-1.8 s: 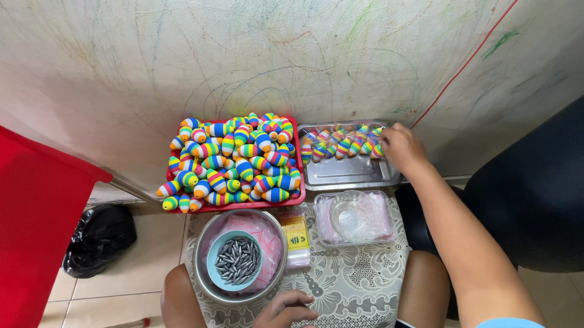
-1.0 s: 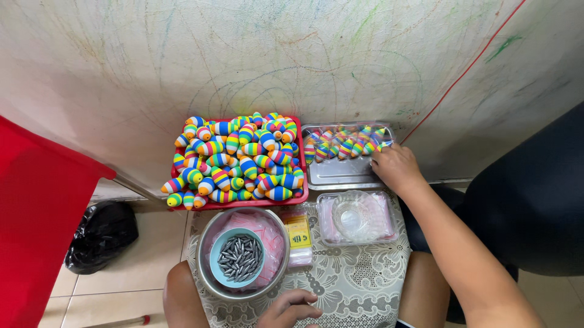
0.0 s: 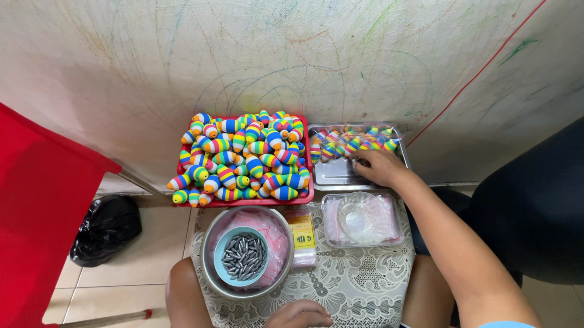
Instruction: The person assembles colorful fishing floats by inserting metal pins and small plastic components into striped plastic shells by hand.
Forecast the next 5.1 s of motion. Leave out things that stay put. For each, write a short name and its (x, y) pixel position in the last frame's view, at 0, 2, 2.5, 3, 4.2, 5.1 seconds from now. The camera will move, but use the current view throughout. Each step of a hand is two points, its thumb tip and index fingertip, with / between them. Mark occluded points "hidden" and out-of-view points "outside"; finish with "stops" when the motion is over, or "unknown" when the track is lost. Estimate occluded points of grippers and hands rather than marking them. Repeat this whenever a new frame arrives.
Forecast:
right hand: (356, 166)/(351, 157) (314, 169)/(313, 163) (316, 170)/(312, 163) (324, 160)/(324, 155) (228, 131)/(218, 116) (225, 125)/(209, 104)

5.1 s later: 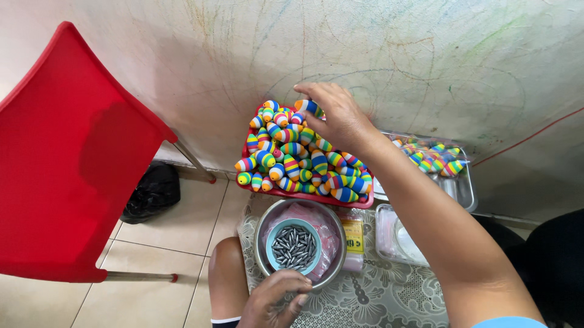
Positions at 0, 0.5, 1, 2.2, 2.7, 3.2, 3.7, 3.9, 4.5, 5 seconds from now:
striped float with wide blue band: (308, 108) (305, 223) (295, 247) stops
left hand: (304, 296)/(310, 288) (283, 290)/(286, 283) (286, 298)/(286, 292) outside unknown
right hand: (306, 115)/(296, 91) (300, 233)/(294, 211) (356, 234)/(354, 220) (328, 240)/(331, 237) (326, 243)/(327, 237) (328, 237)/(332, 237) (329, 234)/(333, 235) (334, 232)/(333, 236) (331, 237)/(336, 240) (324, 233)/(330, 236)

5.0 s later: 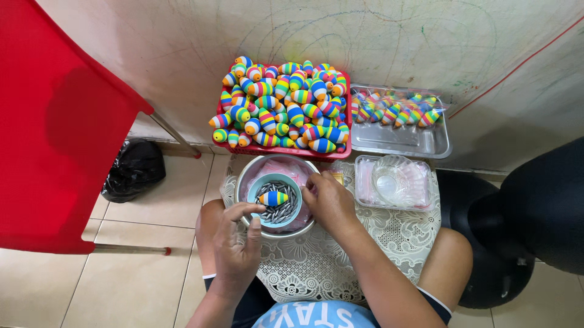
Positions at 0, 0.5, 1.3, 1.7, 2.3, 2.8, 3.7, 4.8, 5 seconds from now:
small clear zip bag: hidden hidden (332, 173) (322, 213) (335, 241) (329, 238) (343, 254) (333, 247) (332, 248)
left hand: (255, 220)/(257, 210) (247, 217)/(248, 206) (266, 220)/(268, 211) (314, 220)/(312, 212) (328, 247)/(324, 240) (307, 244)/(303, 223) (348, 275)/(346, 254) (339, 263)/(336, 236) (339, 264)/(335, 237)
right hand: (303, 187)/(309, 190) (307, 182)/(311, 184) (343, 170)/(339, 177) (344, 195)/(341, 201) (355, 241)/(351, 236) (356, 233)/(353, 239) (336, 253)/(358, 269) (337, 263)/(340, 257) (336, 263)/(335, 256)

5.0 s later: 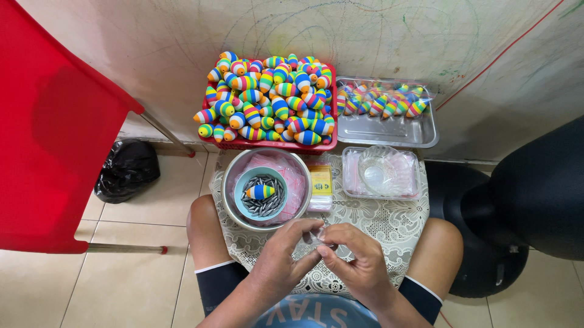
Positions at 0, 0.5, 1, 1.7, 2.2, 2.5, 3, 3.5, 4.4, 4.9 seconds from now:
small clear zip bag: (317, 235) (310, 233) (295, 230) (298, 222) (302, 227) (300, 225) (296, 225) (288, 224) (294, 232) (201, 165)
bagged float with green and pink stripes: hidden hidden hidden hidden hidden (363, 83) (329, 43) (263, 44) (253, 51) (257, 41)
left hand: (325, 251)/(321, 225) (321, 244)/(316, 221) (306, 234)/(314, 219) (305, 229)/(313, 215) (309, 233)/(317, 218) (307, 231)/(316, 217) (302, 229)/(312, 216) (297, 231)/(306, 215) (303, 237)/(310, 220) (201, 161)/(207, 159)
right hand: (320, 250)/(320, 243) (329, 232)/(323, 224) (418, 127)/(418, 118) (371, 96)/(363, 85) (377, 90)/(369, 89) (379, 77)/(374, 76) (345, 32)/(344, 28) (273, 33)/(276, 37) (276, 37)/(279, 35) (263, 53)/(265, 57)

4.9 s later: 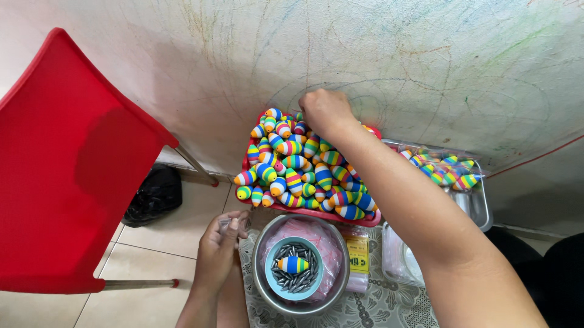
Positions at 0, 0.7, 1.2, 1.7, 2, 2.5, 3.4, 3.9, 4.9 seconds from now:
small clear zip bag: (235, 225) (238, 227) (271, 254) (284, 270) (279, 272) (280, 276) (277, 287) (327, 286) outside
bagged float with green and pink stripes: (310, 107) (320, 95) (410, 189) (405, 187) stops
bagged float with red, white and yellow stripes: (387, 164) (387, 164) (387, 164) (384, 166) (392, 164) (358, 107) (302, 116) stops
left hand: (236, 222)/(241, 217) (238, 223)/(245, 218) (277, 260)/(281, 243) (290, 278)/(295, 258) (287, 280)/(291, 261) (286, 285)/(293, 263) (282, 299)/(289, 271) (347, 301)/(336, 265) outside
right hand: (309, 110)/(310, 113) (338, 91)/(343, 94) (421, 183)/(419, 180) (388, 156)/(381, 145) (396, 152)/(397, 151) (377, 97)/(378, 100) (336, 87)/(335, 90) (399, 292)/(391, 280) outside

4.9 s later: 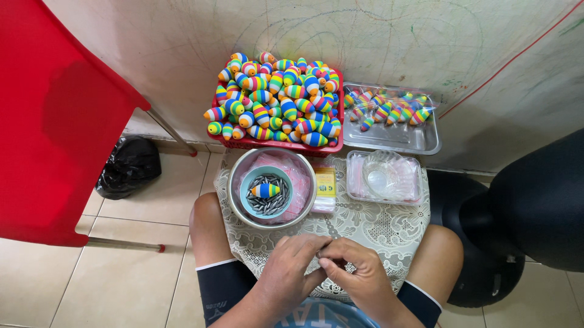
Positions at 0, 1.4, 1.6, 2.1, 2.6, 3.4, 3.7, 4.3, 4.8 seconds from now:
striped float with wide blue band: (266, 190) (266, 190) (266, 190) (264, 188) (316, 199) (312, 216) (307, 220) (294, 217) (294, 214)
small clear zip bag: (322, 251) (297, 243) (251, 230) (232, 222) (284, 211) (298, 226) (298, 229) (296, 218) (302, 216)
left hand: (329, 265)/(328, 239) (311, 247)/(302, 228) (270, 236)/(260, 212) (251, 225)/(234, 200) (300, 222)/(286, 191) (318, 230)/(308, 199) (321, 232)/(311, 202) (313, 233)/(288, 181) (307, 224)/(302, 194)
right hand: (321, 262)/(318, 263) (325, 244)/(317, 235) (301, 210)/(301, 198) (268, 199)/(266, 189) (320, 208)/(328, 191) (314, 230)/(328, 213) (309, 235)/(319, 219) (316, 228)/(311, 226) (314, 230)/(311, 228)

